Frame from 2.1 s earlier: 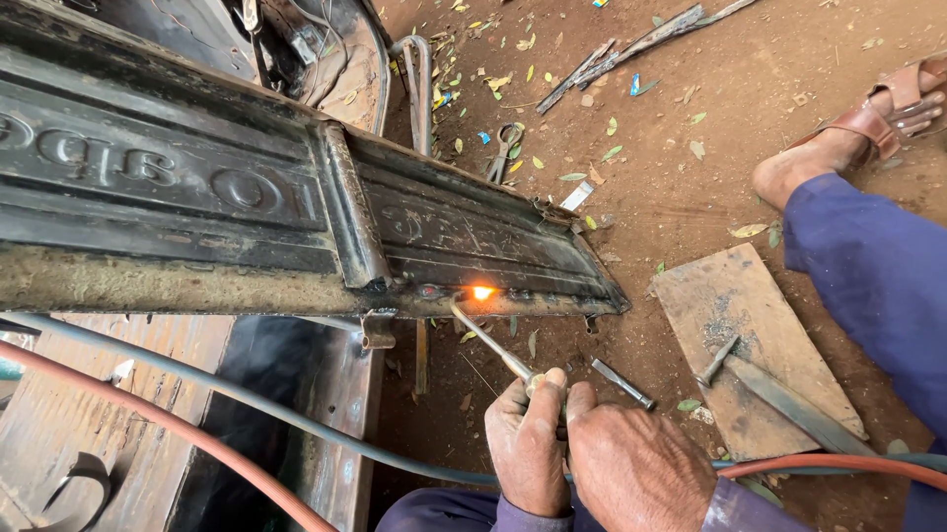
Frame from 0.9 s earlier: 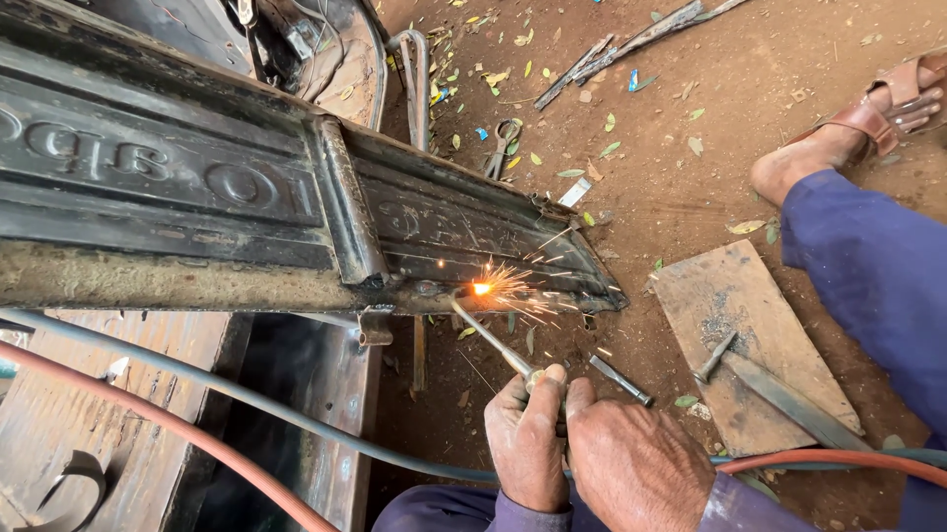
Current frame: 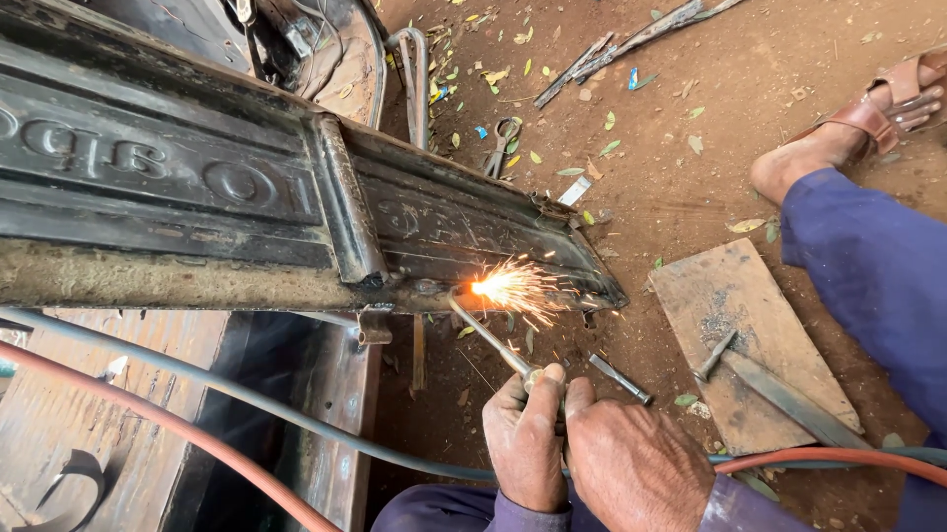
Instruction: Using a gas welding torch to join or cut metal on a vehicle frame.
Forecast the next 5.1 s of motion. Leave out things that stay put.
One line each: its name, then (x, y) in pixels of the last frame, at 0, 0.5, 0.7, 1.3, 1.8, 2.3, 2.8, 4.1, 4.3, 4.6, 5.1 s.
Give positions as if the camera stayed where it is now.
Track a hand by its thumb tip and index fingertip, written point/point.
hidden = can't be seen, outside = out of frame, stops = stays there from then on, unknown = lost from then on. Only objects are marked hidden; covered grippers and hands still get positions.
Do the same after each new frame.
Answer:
gas welding torch: (530, 374) (531, 373) (532, 372) (533, 373) (533, 373) (536, 374) (538, 375) (549, 370) stops
left hand: (550, 371)/(562, 396) (550, 370)/(566, 390) (550, 369)/(566, 388) (552, 369)/(567, 391) (552, 370)/(566, 390) (554, 370)/(568, 389) (556, 371)/(568, 389) (568, 368)/(582, 384) stops
right hand: (585, 421)/(594, 412) (588, 428)/(595, 409) (587, 426)/(598, 412) (588, 430)/(597, 409) (589, 425)/(601, 418) (590, 424)/(601, 418) (590, 431)/(601, 416) (600, 433)/(610, 414) (602, 427)/(611, 411) stops

